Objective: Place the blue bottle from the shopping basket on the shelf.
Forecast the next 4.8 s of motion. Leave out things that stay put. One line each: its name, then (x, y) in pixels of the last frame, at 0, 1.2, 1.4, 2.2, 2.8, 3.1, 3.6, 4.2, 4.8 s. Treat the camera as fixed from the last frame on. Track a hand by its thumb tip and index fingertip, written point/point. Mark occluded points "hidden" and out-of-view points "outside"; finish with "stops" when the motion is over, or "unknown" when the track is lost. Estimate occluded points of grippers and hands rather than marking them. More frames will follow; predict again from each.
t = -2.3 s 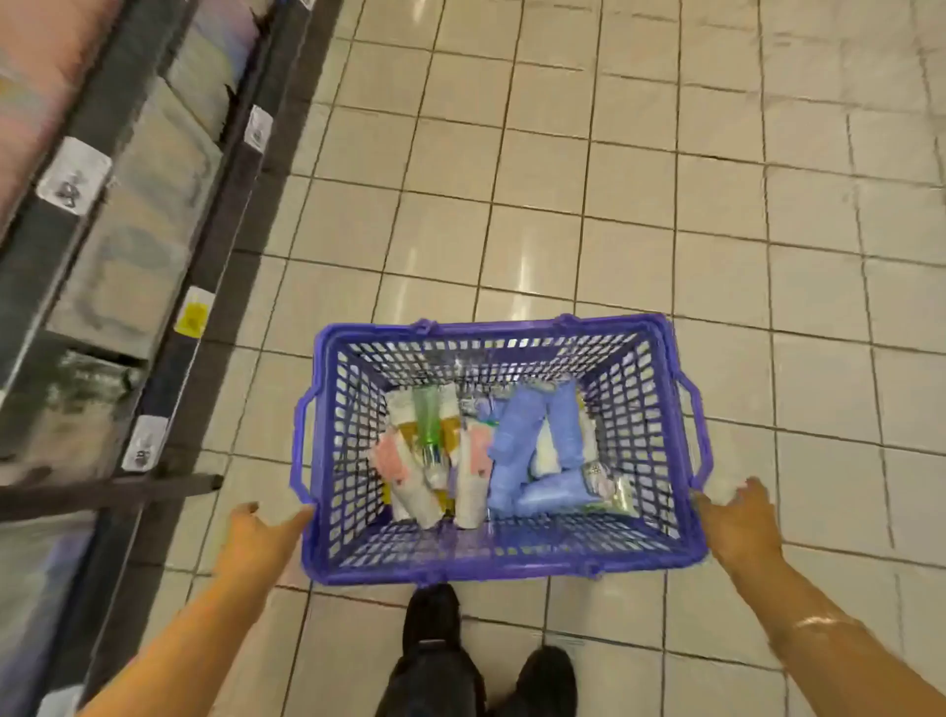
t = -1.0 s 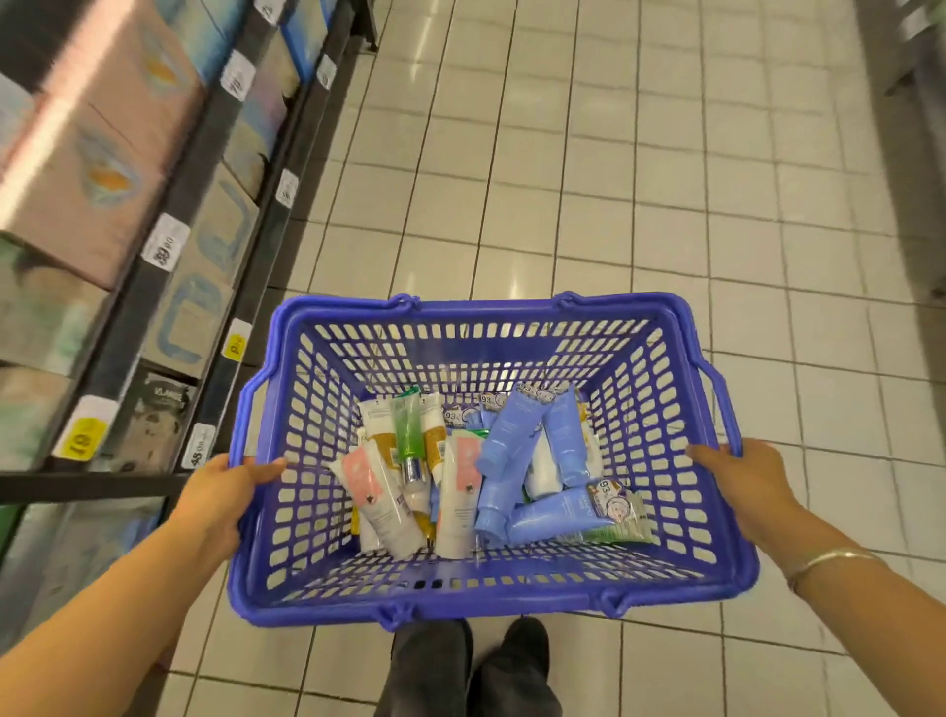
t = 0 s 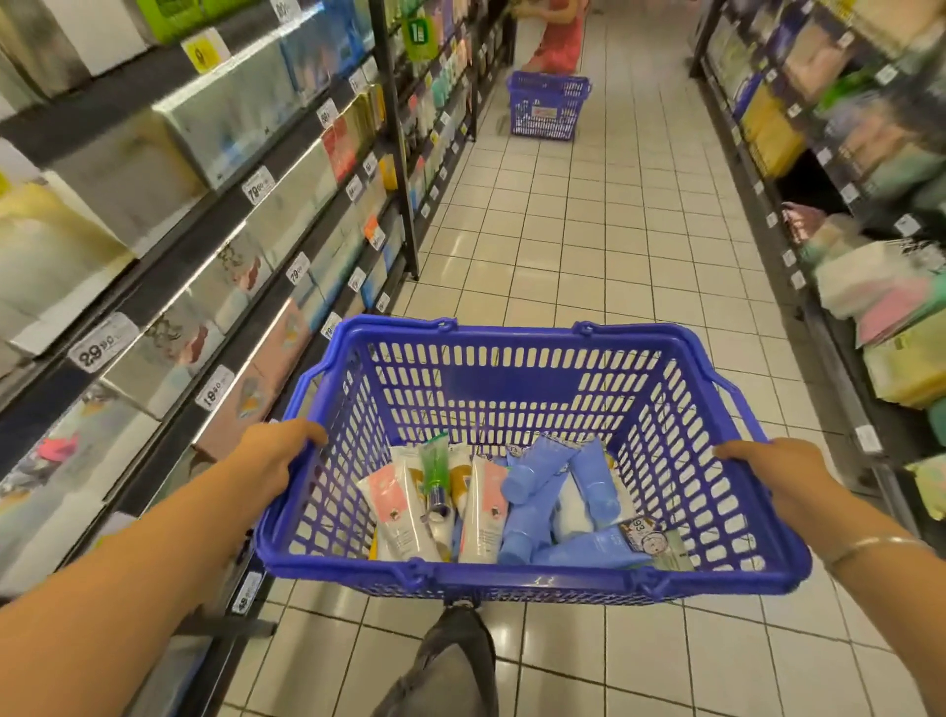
blue shopping basket: (525, 466) (543, 124) (545, 96) (569, 36) (557, 40) (554, 58) (547, 105) (543, 119) (542, 123)
left hand: (325, 446)/(315, 449) (450, 128)/(447, 120) (459, 98)/(457, 94) (501, 46)/(498, 46) (506, 48)/(503, 47) (511, 67)/(510, 60) (511, 118)/(508, 119) (508, 132)/(503, 136) (508, 135)/(505, 136)
right hand: (708, 443)/(740, 459) (632, 119)/(641, 128) (626, 92)/(634, 98) (627, 31)/(633, 29) (604, 36)/(609, 39) (596, 57)/(600, 60) (584, 100)/(588, 98) (576, 111)/(579, 113) (576, 119)/(580, 122)

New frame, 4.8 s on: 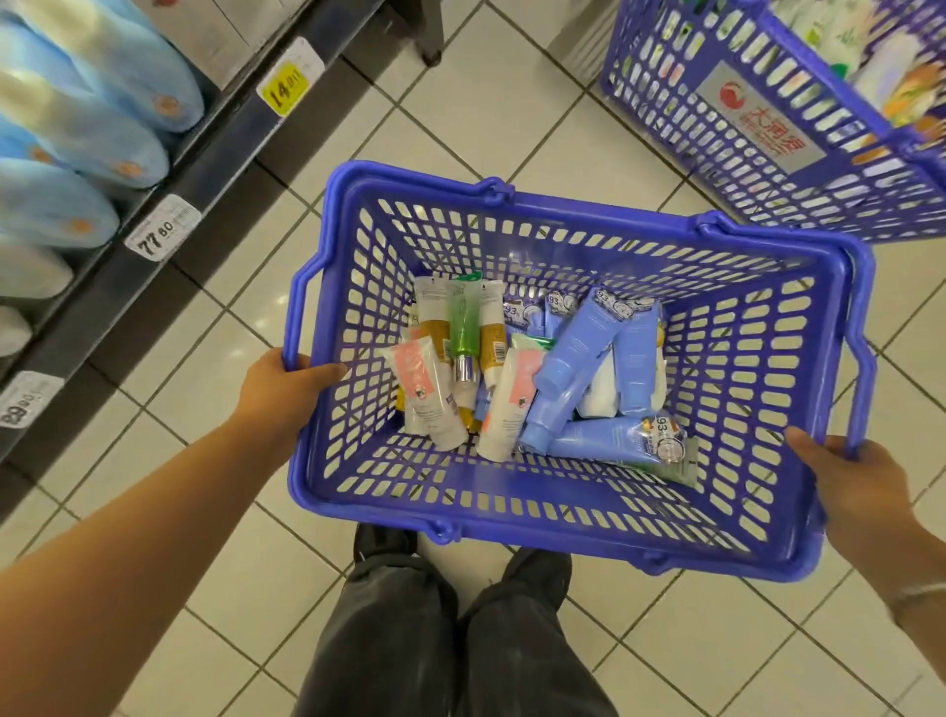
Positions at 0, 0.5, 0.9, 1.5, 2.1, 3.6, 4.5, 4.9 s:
blue tube: (582, 343) (582, 343) (582, 343) (595, 333) (583, 418) hidden hidden hidden
blue tube: (637, 359) (637, 359) (637, 359) (644, 349) (677, 425) hidden hidden hidden
left hand: (346, 360)/(325, 364) (343, 343)/(298, 333) (538, 364)/(532, 358) (569, 371)/(555, 338) (582, 437)/(577, 440) unknown
right hand: (785, 425)/(795, 440) (812, 455)/(836, 427) (648, 401)/(662, 386) (619, 375)/(629, 392) (655, 444)/(648, 439) unknown

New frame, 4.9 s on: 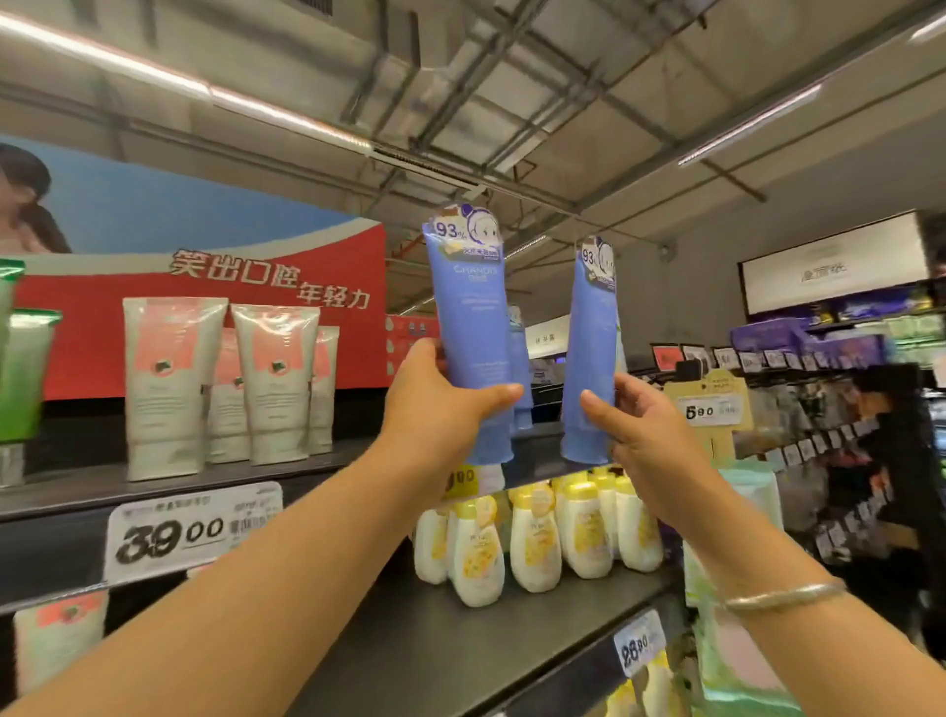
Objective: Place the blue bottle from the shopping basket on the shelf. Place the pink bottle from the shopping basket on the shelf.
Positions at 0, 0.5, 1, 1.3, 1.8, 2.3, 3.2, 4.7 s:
blue tube: (475, 333) (519, 344) (519, 350) (517, 350) (520, 356) (521, 355) (521, 348) hidden
blue tube: (591, 349) (562, 340) (558, 351) (557, 350) (556, 355) (559, 354) (560, 355) hidden
left hand: (526, 384)/(475, 345) (556, 380)/(513, 353) (553, 382)/(511, 361) (552, 402)/(514, 385) (553, 401)/(513, 388) (551, 399)/(513, 387) (551, 420)/(551, 415) unknown
right hand: (578, 396)/(572, 373) (552, 377)/(548, 362) (542, 380)/(546, 365) (540, 393)/(556, 373) (543, 395)/(558, 376) (544, 393)/(563, 376) (603, 426)/(591, 429) unknown

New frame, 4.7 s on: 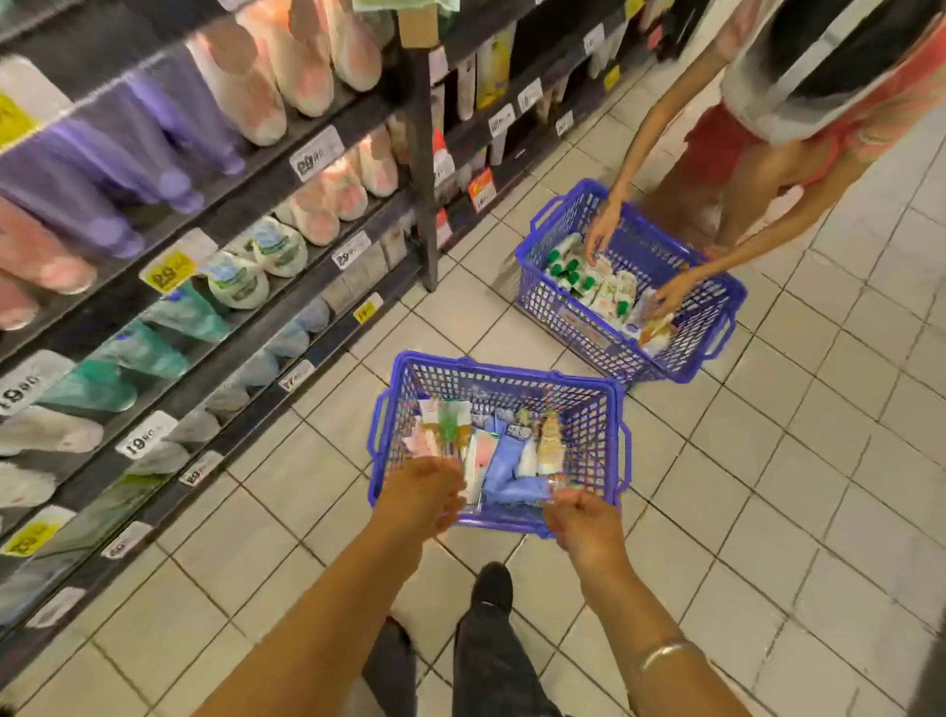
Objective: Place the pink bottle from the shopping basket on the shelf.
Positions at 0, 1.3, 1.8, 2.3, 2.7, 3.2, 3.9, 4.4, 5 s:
blue tube: (506, 458) (506, 458) (509, 448) (487, 445) (419, 401) (171, 264) hidden hidden hidden
blue tube: (526, 491) (526, 491) (543, 473) (534, 449) (508, 400) (297, 206) hidden hidden hidden
left hand: (462, 475)/(467, 471) (508, 476)/(495, 481) (517, 461)/(505, 470) (491, 474)/(492, 458) (449, 449)/(435, 403) (252, 346)/(255, 280) unknown
right hand: (548, 504)/(542, 509) (515, 485)/(512, 486) (524, 481)/(530, 482) (535, 458)/(534, 449) (523, 407)/(504, 397) (334, 285)/(377, 235) unknown

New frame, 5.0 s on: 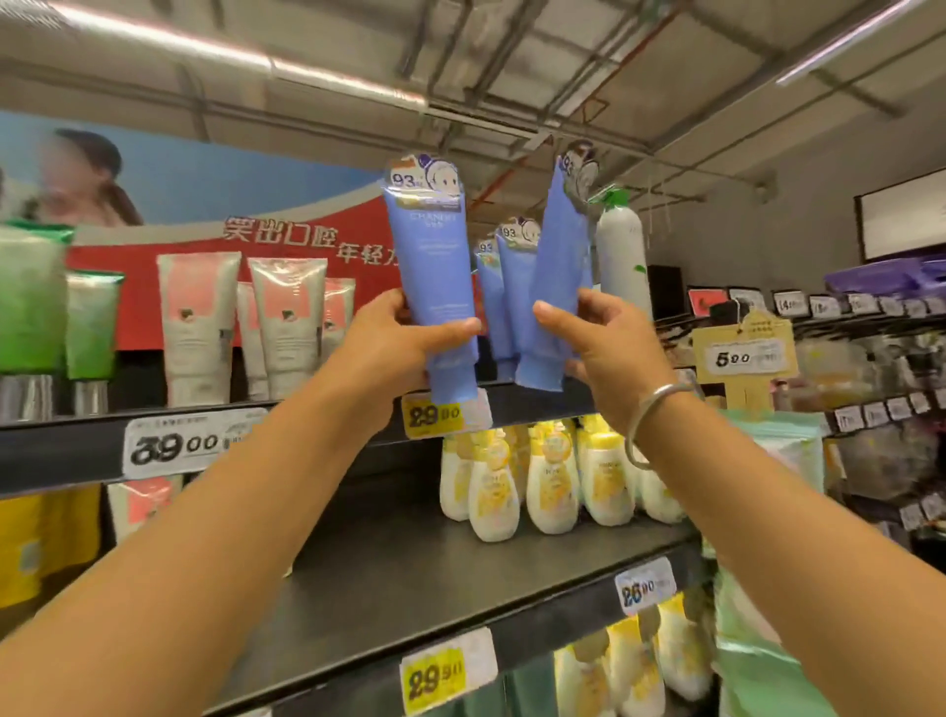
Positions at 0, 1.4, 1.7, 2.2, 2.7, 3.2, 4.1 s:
blue tube: (435, 276) (425, 292) (424, 293) (422, 295) (421, 294) (417, 287) hidden
blue tube: (559, 269) (478, 291) (478, 292) (477, 293) (476, 291) (474, 293) hidden
left hand: (479, 327)/(461, 303) (458, 342)/(429, 333) (451, 340)/(426, 332) (450, 339)/(421, 332) (451, 339)/(423, 330) (463, 333)/(461, 334) outside
right hand: (532, 309)/(531, 299) (462, 337)/(498, 308) (460, 338)/(493, 314) (460, 338)/(495, 313) (461, 339)/(499, 313) (524, 339)/(520, 332) outside

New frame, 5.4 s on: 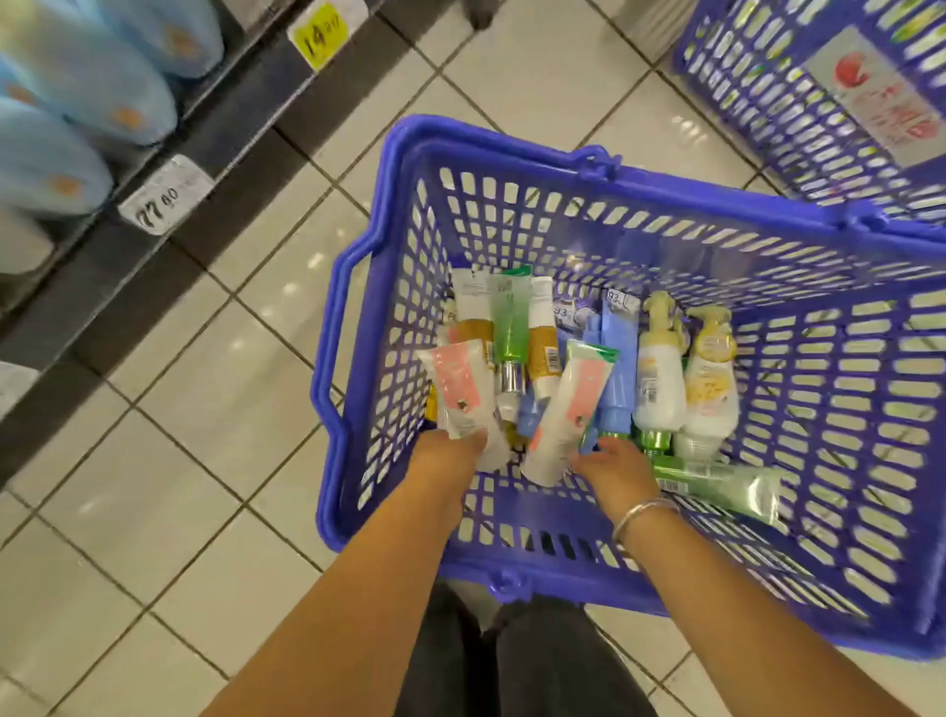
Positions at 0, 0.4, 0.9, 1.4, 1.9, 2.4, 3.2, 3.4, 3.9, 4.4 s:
pink and white tube: (464, 402) (466, 390) (503, 381) (453, 288) hidden hidden hidden hidden hidden hidden
pink and white tube: (568, 415) (571, 402) (611, 416) (837, 345) hidden hidden hidden hidden hidden hidden
left hand: (481, 427)/(470, 433) (510, 422)/(453, 418) (532, 419)/(491, 407) (461, 309)/(470, 334) unknown
right hand: (571, 458)/(585, 469) (521, 442)/(560, 430) (572, 432)/(594, 425) (767, 350)/(752, 367) unknown

